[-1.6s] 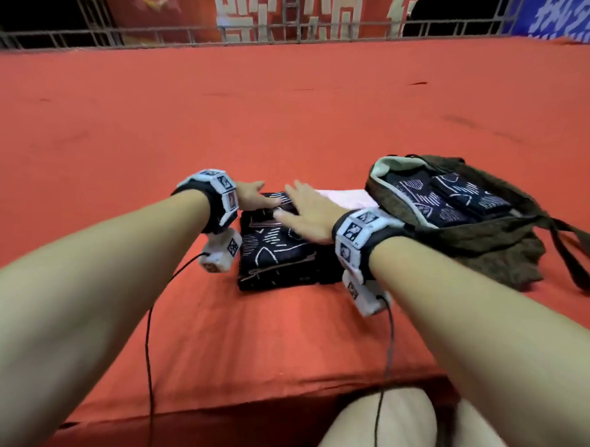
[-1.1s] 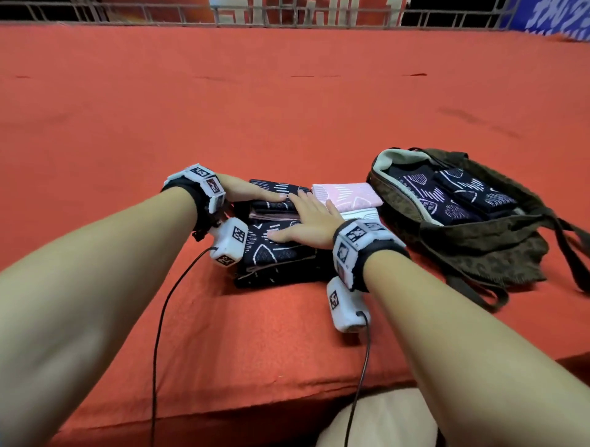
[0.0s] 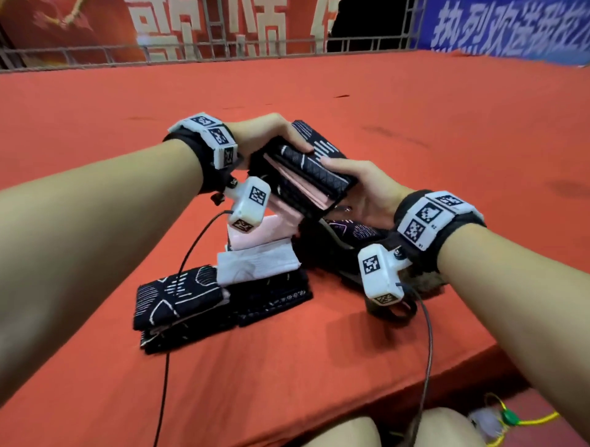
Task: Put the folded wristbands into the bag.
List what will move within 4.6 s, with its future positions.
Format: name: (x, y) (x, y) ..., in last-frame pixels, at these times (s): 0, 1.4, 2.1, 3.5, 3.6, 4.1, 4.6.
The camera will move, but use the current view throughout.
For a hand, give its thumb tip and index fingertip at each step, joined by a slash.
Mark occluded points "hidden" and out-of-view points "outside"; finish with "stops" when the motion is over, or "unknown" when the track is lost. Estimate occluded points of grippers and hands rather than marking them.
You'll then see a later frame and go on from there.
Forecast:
black and pink stack of folded wristbands: (302, 170) (330, 170) (345, 173) (331, 170) stops
black patterned stack of folded wristbands: (182, 307) (182, 307) (182, 307) (185, 314) (184, 314) (181, 198) (371, 186)
olive leopard-print bag: (360, 249) (370, 237) (374, 230) (350, 221) (350, 221) (350, 221) (394, 243)
left hand: (307, 154)/(312, 164) (293, 174)/(293, 173) (343, 180)/(334, 159) (199, 316)/(193, 304) (200, 318)/(193, 304) (209, 190)/(197, 203) (387, 172)/(363, 178)
right hand: (319, 164)/(309, 173) (336, 167)/(335, 162) (332, 146)/(332, 128) (230, 281)/(224, 278) (234, 279)/(228, 274) (259, 225)/(251, 227) (420, 255)/(403, 236)

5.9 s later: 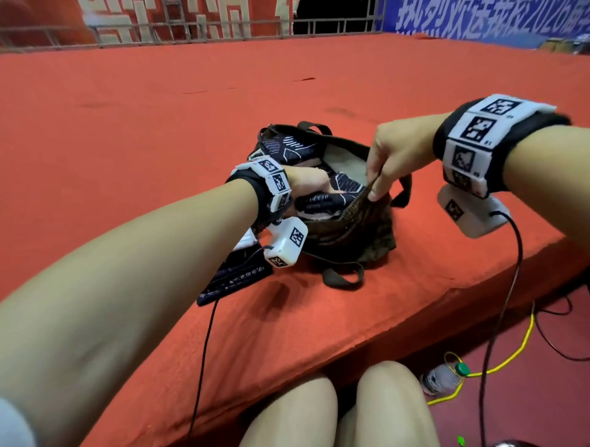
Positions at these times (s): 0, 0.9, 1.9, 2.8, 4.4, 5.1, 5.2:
black patterned stack of folded wristbands: (330, 196) (356, 223) (338, 236) (338, 237) (344, 209) (341, 220) (341, 220)
olive leopard-print bag: (332, 207) (330, 204) (318, 206) (321, 205) (325, 206) (326, 199) (326, 199)
left hand: (330, 198)/(330, 206) (350, 220)/(357, 208) (295, 253)/(300, 227) (331, 234)/(325, 212) (332, 224)/(336, 219) (211, 233)/(208, 216) (211, 239)/(207, 220)
right hand: (368, 200)/(376, 193) (370, 230)/(350, 183) (341, 219)/(330, 219) (329, 228)/(337, 220) (356, 213)/(371, 199) (200, 254)/(208, 220) (200, 253)/(207, 219)

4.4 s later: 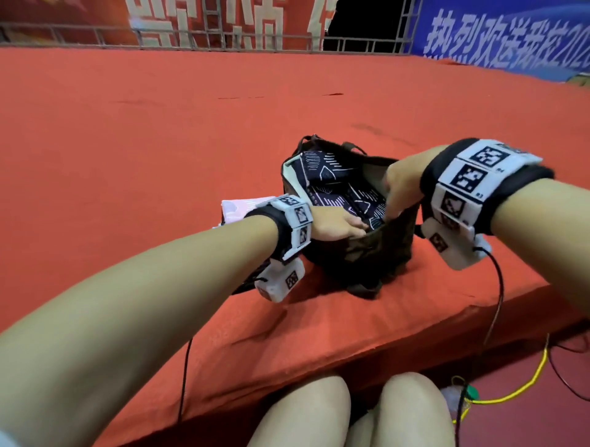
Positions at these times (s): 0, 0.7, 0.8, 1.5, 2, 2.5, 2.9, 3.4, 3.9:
pink-topped stack of folded wristbands: (244, 208) (244, 208) (244, 208) (244, 208) (244, 208) (251, 203) (253, 215) (250, 172) (330, 172)
left hand: (362, 230)/(365, 226) (246, 228)/(242, 213) (244, 234)/(240, 216) (246, 226)/(244, 217) (250, 219)/(245, 216) (238, 207)/(231, 233) (238, 214)/(219, 229) (236, 164)/(234, 163) (323, 152)/(315, 160)
right hand: (386, 222)/(402, 210) (235, 246)/(243, 216) (235, 245)/(242, 215) (241, 238)/(243, 214) (238, 240)/(246, 219) (261, 207)/(274, 202) (262, 215)/(275, 229) (258, 173)/(264, 198) (332, 162)/(325, 163)

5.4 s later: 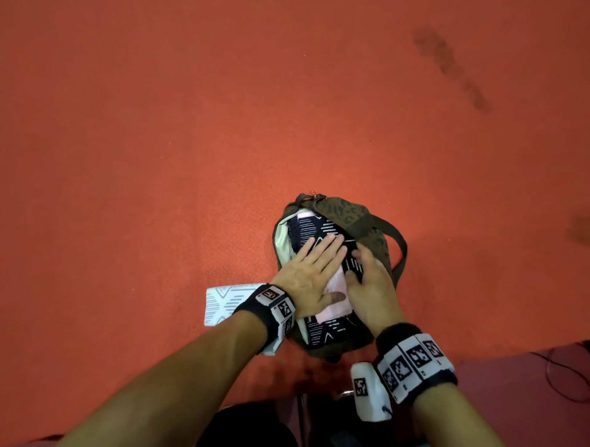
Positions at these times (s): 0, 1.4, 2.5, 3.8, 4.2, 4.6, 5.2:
white-topped stack of folded wristbands: (230, 304) (239, 317) (347, 262) (362, 272) (372, 269) (365, 271) (361, 273)
olive leopard-print bag: (334, 275) (339, 268) (339, 268) (349, 271) (353, 269) (342, 266) (337, 269)
left hand: (343, 292)/(341, 246) (243, 316)/(244, 296) (354, 253)/(341, 247) (358, 260)/(327, 240) (364, 258)/(336, 256) (364, 259)/(335, 256) (329, 254)/(328, 246)
right hand: (349, 269)/(349, 240) (239, 315)/(239, 289) (380, 258)/(387, 227) (412, 264)/(400, 266) (429, 261)/(415, 265) (365, 261)/(356, 233) (355, 268)/(342, 233)

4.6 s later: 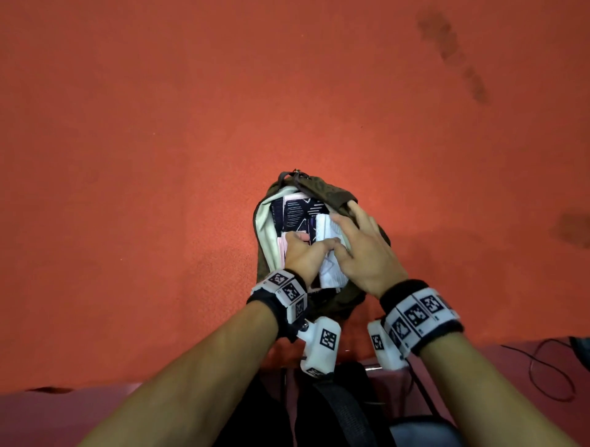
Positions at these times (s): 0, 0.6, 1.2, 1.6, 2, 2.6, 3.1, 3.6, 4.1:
pink-topped stack of folded wristbands: (286, 247) (298, 271) (293, 268) (291, 271) (286, 260) (287, 264) (289, 279) stops
white-topped stack of folded wristbands: (331, 252) (328, 254) (327, 265) (325, 265) (322, 270) (328, 264) (299, 253) stops
left hand: (336, 242)/(310, 237) (303, 235)/(304, 227) (294, 265)/(289, 220) (303, 257)/(299, 244) (306, 276)/(306, 244) (303, 263)/(300, 232) (272, 238)/(258, 232) (252, 243)/(251, 244) (269, 211)/(262, 223)
right hand: (335, 243)/(330, 216) (327, 250)/(321, 216) (329, 266)/(317, 228) (321, 266)/(306, 229) (323, 269)/(322, 244) (318, 259)/(334, 229) (353, 264)/(369, 251) (372, 268)/(374, 284) (350, 258)/(352, 226)

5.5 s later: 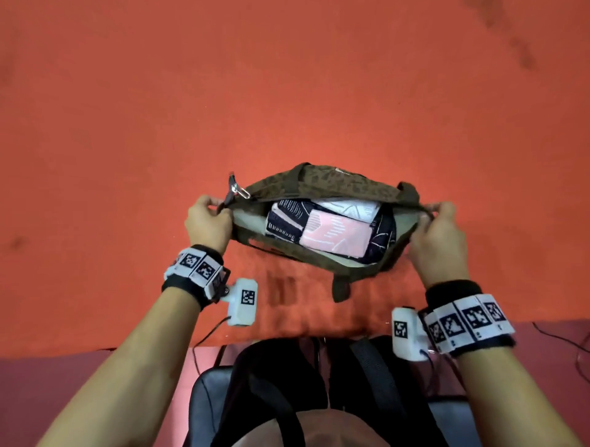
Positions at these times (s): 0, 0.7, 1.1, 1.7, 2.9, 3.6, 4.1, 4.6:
olive leopard-print bag: (323, 221) (331, 236) (334, 235) (330, 235) (334, 234) (325, 227) (331, 230) (322, 228)
left hand: (225, 215)/(226, 209) (255, 235)/(246, 239) (244, 221)/(236, 235) (253, 221)/(254, 227) (201, 217)/(203, 220) (236, 205)/(230, 212) (296, 247)/(290, 237) (287, 234)/(278, 232)
right hand: (420, 216)/(425, 214) (414, 226)/(412, 214) (247, 255)/(257, 236) (265, 238)/(266, 237) (283, 239)/(273, 243) (324, 237)/(317, 240) (300, 248)/(314, 233) (343, 236)/(349, 220)

